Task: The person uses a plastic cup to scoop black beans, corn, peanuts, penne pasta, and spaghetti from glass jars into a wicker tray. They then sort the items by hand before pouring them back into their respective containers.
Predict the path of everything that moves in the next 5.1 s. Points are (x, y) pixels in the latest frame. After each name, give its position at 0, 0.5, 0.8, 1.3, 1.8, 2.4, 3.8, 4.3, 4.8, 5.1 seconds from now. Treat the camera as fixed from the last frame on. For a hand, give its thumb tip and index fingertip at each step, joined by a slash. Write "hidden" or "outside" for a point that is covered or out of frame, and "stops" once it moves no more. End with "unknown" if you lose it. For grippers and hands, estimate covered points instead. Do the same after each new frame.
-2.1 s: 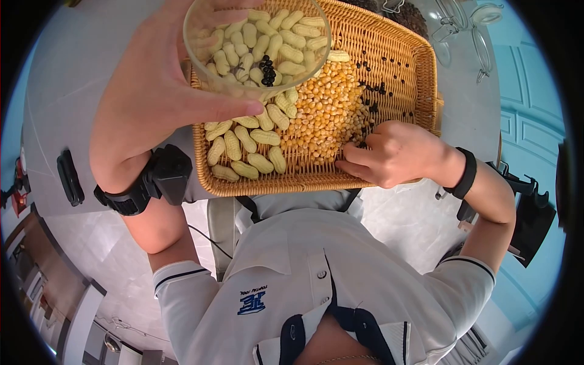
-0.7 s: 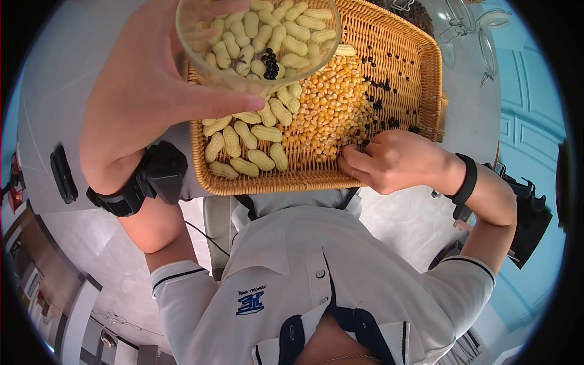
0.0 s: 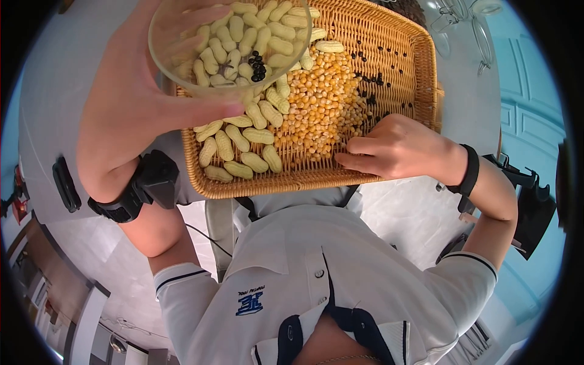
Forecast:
wicker tray: (312, 89) (312, 89) (312, 89) (315, 88) (320, 89) (318, 88) (314, 92) (308, 92) (311, 99) (310, 101)
left hand: (266, 128)/outside (247, 103)/outside (232, 248)/(171, 181) (331, 203)/(335, 162) (303, 200)/(311, 181) (318, 192)/(322, 168) (176, 164)/(171, 160) (319, 201)/(326, 200) (332, 191)/(333, 193) (330, 188)/(331, 190)
right hand: (362, 163)/(346, 155) (383, 187)/(385, 160) (375, 179)/(378, 170) (374, 182)/(382, 172) (380, 184)/(390, 173) (376, 185)/(385, 174) (371, 186)/(367, 179) (360, 192)/(344, 190) (368, 182)/(341, 176) (362, 194)/(337, 185)

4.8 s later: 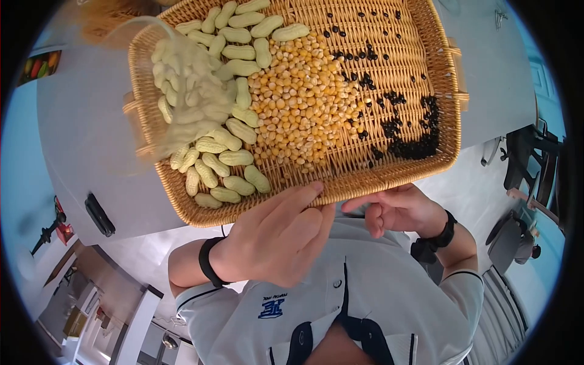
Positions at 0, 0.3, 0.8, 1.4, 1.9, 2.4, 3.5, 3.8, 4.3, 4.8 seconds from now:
left hand: (326, 209)/(320, 216) (321, 207)/(316, 214) (316, 211)/(315, 216) (317, 215)/(320, 214) (319, 214)/(320, 214) (321, 213)/(322, 213) (320, 215)/(322, 214) (322, 213)/(325, 213) (324, 210)/(327, 209) (339, 214)/(331, 218)
right hand: (380, 187)/(349, 182) (372, 204)/(341, 195) (378, 199)/(354, 202) (377, 200)/(361, 202) (380, 200)/(354, 199) (376, 205)/(347, 209) (387, 203)/(340, 213) (391, 197)/(341, 207) (391, 196)/(338, 198) (441, 261)/(418, 217)

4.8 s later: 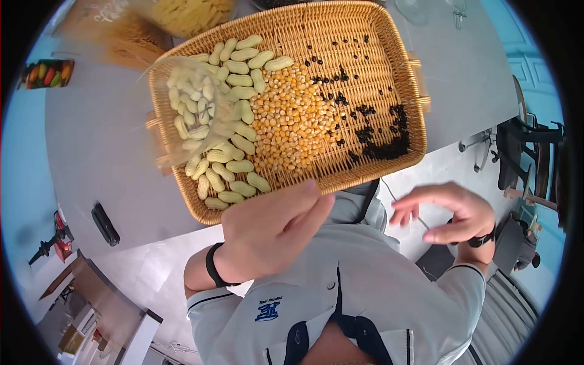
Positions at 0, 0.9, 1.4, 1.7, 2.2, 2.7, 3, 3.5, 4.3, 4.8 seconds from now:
clear plastic cup: (185, 109) (185, 109) (166, 113) (179, 49) (275, 30) (281, 38) (285, 43) (275, 40) (182, 28) (205, 39)
pinch of black beans: hidden hidden hidden hidden (376, 130) (396, 36) (302, 34) hidden hidden hidden
left hand: (319, 202)/(313, 206) (222, 203)/(146, 178) (216, 139)/(104, 88) (221, 103)/outside (275, 94)/outside (278, 98)/outside (280, 103)/outside (272, 105)/outside (180, 107)/outside (200, 114)/outside
right hand: (420, 240)/(391, 201) (376, 147)/(360, 138) (397, 150)/(377, 154) (397, 149)/(391, 151) (392, 146)/(385, 143) (390, 47)/(373, 38) (309, 45)/(280, 33) (303, 42)/(276, 40) (351, 121)/(345, 113) (352, 129)/(345, 123)

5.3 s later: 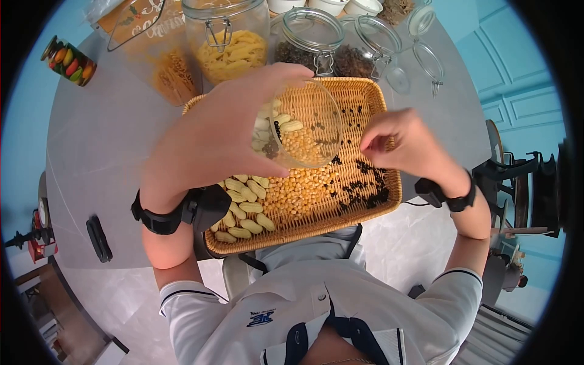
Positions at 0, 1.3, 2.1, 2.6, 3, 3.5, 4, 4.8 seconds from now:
clear plastic cup: (299, 124) (287, 122) (288, 124) (280, 120) (262, 111) (261, 114) (268, 116) (301, 123)
pinch of black beans: hidden (350, 141) (302, 125) hidden hidden hidden hidden hidden
left hand: (280, 168)/(306, 74) (263, 166)/(295, 72) (274, 167)/(297, 78) (263, 163)/(289, 69) (243, 158)/(268, 61) (243, 161)/(267, 62) (250, 164)/(276, 65) (285, 170)/(309, 74)
right hand: (366, 157)/(364, 153) (353, 147)/(348, 141) (316, 124)/(312, 114) (328, 107)/(320, 100) (324, 130)/(312, 118) (325, 130)/(316, 127) (347, 126)/(342, 121) (345, 122)/(333, 115)

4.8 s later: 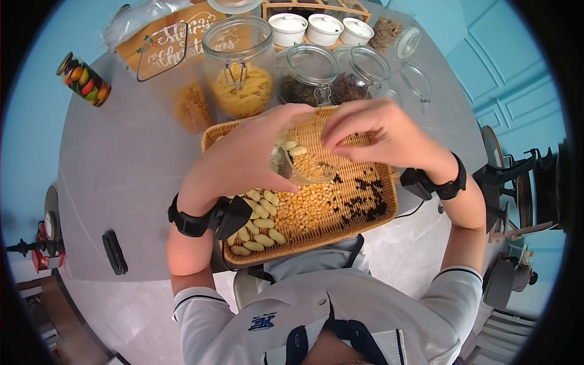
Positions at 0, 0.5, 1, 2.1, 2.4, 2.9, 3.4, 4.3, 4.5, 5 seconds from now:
clear plastic cup: (306, 149) (307, 152) (318, 150) (331, 135) (333, 141) (331, 139) (315, 136) (318, 146) stops
pinch of black beans: hidden hidden hidden (374, 146) (351, 129) hidden hidden hidden hidden hidden
left hand: (295, 188)/(311, 108) (296, 189)/(313, 114) (305, 192)/(323, 108) (322, 177)/(335, 99) (323, 180)/(334, 102) (322, 178)/(336, 102) (305, 176)/(320, 95) (304, 181)/(323, 107) stops
right hand: (341, 147)/(331, 141) (353, 164)/(341, 147) (369, 210)/(356, 193) (373, 162)/(366, 152) (353, 142)/(343, 132) (351, 150)/(347, 149) (357, 137)/(339, 130) (378, 213)/(362, 205) (376, 208)/(364, 206) (382, 209)/(382, 207)

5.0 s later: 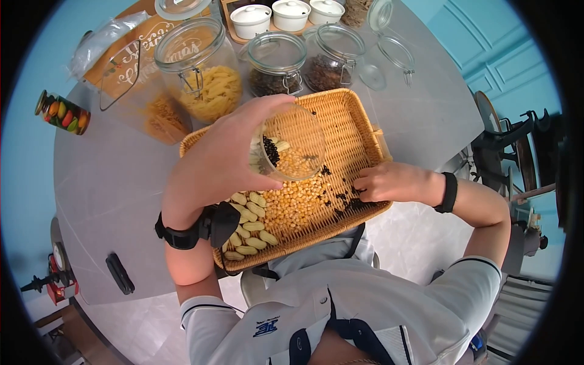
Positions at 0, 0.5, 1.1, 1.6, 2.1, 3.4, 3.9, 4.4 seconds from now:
right hand: (376, 195)/(375, 193) (352, 174)/(347, 171) (348, 134)/(341, 128) (309, 157)/(299, 154) (309, 153)/(287, 158) (339, 179)/(333, 177) (350, 161)/(342, 154) (318, 145)/(309, 140)

